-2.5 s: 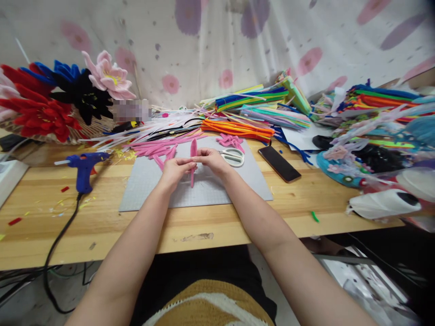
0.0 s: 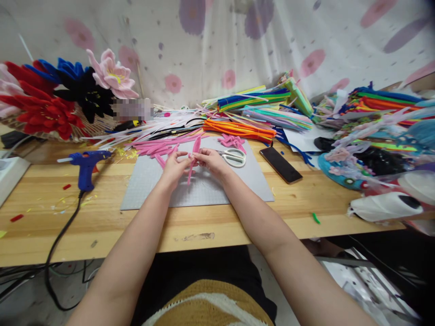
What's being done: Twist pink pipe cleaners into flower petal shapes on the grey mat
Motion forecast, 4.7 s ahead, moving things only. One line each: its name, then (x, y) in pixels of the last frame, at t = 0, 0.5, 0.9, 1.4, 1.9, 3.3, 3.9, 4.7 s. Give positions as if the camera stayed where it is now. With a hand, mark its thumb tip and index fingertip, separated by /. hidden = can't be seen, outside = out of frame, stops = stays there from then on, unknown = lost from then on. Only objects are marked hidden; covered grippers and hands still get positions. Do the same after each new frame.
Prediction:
left hand: (196, 157)/(188, 154) (191, 162)/(190, 159) (187, 154)/(178, 150) (198, 160)/(195, 161) (190, 154)/(189, 157) (198, 161)/(195, 160) (194, 160)/(192, 158) (194, 158)/(193, 158)

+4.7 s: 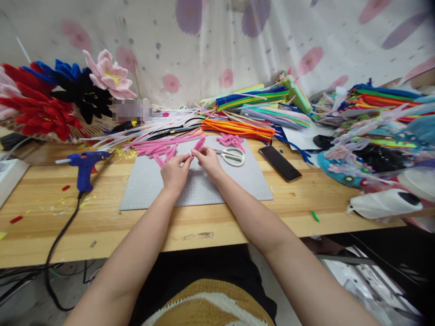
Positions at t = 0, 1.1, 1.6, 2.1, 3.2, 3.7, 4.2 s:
left hand: (193, 158)/(192, 158) (191, 154)/(190, 158) (187, 156)/(185, 157) (195, 156)/(187, 149) (195, 157)/(195, 160) (194, 155)/(189, 156) (193, 157)/(193, 160)
right hand: (191, 149)/(197, 154) (190, 157)/(193, 160) (189, 158)/(192, 161) (193, 153)/(197, 158) (191, 154)/(195, 157) (195, 149)/(201, 154) (188, 152)/(195, 156)

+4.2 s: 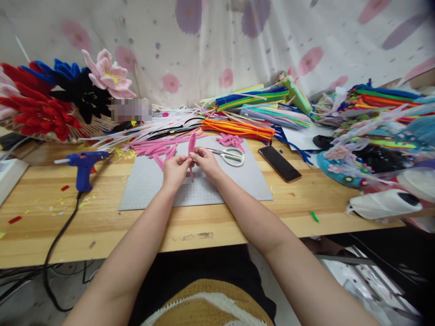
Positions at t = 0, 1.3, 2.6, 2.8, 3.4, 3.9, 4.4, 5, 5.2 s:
pink pipe cleaner petal: (192, 156) (193, 163) (187, 162) (185, 165) (185, 160) (185, 160) (186, 155) stops
left hand: (192, 157)/(193, 160) (200, 164)/(198, 168) (187, 159)/(186, 158) (187, 160)/(185, 160) (182, 149)/(179, 159) (187, 154)/(182, 158) (190, 154)/(185, 154) stops
right hand: (187, 152)/(194, 156) (189, 160)/(193, 163) (185, 162)/(187, 165) (185, 165)/(187, 167) (193, 159)/(193, 164) (187, 165)/(188, 170) (185, 158)/(188, 161) stops

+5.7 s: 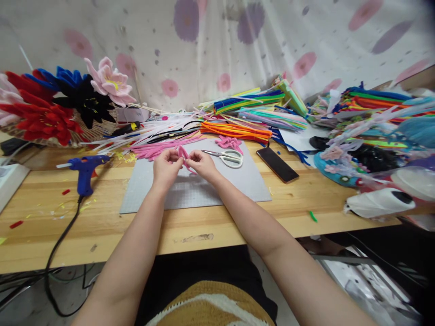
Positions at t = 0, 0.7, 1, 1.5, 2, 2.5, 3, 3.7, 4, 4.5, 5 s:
pink pipe cleaner petal: (183, 156) (183, 157) (183, 157) (183, 158) (179, 159) (180, 163) stops
left hand: (186, 158)/(181, 154) (187, 158)/(183, 154) (183, 159)/(181, 156) (184, 159)/(181, 154) (180, 151)/(178, 156) (188, 156)/(179, 163) (185, 158)/(178, 165) (182, 153)/(177, 161) (183, 156)/(180, 161) stops
right hand: (185, 161)/(188, 162) (185, 160)/(187, 164) (187, 161)/(187, 164) (186, 161)/(186, 164) (179, 166)/(185, 170) (177, 167)/(180, 172) (179, 170)/(183, 176) (180, 164)/(182, 169) (181, 167)/(183, 170) (181, 170)/(186, 174) (179, 170)/(182, 174)

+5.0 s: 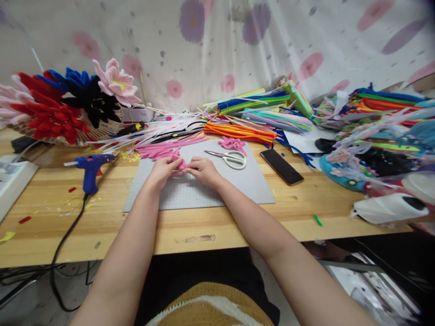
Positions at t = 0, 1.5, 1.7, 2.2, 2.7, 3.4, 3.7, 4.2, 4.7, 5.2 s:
pink pipe cleaner petal: (181, 165) (188, 162) (188, 166) (192, 165) (194, 163) (195, 162) (193, 162) (193, 162) (188, 190) (187, 196)
left hand: (186, 158)/(184, 163) (194, 162)/(192, 159) (186, 158)/(185, 159) (192, 160)/(186, 167) (194, 157)/(189, 165) (192, 157)/(187, 164) (192, 157)/(188, 164) (189, 156)/(183, 164) (172, 145)/(178, 156) (177, 150)/(175, 156)
right hand: (183, 170)/(185, 174) (188, 168)/(192, 174) (190, 171)/(193, 175) (189, 160)/(192, 164) (190, 159)/(194, 164) (190, 158)/(195, 163) (190, 158)/(193, 164) (191, 154)/(193, 159) (188, 169)/(188, 170) (196, 194)/(198, 191)

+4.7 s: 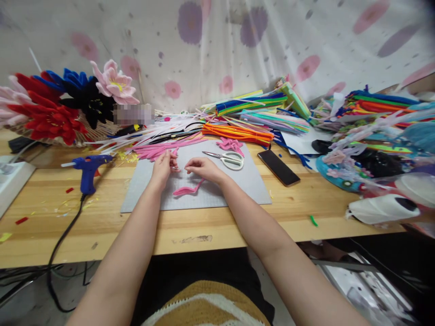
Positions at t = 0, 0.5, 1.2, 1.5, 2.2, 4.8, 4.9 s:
pink pipe cleaner petal: (186, 191) (185, 196) (184, 157) (187, 153) (193, 148) (227, 143) (227, 143)
left hand: (170, 146)/(175, 157) (174, 151)/(172, 157) (193, 155)/(189, 156) (196, 152)/(191, 153) (202, 146)/(198, 149) unknown
right hand: (185, 169)/(185, 171) (193, 195)/(195, 192) (193, 168)/(191, 165) (190, 164)/(191, 165) (195, 156)/(194, 161) (158, 156)/(150, 146) (174, 148)/(168, 136)

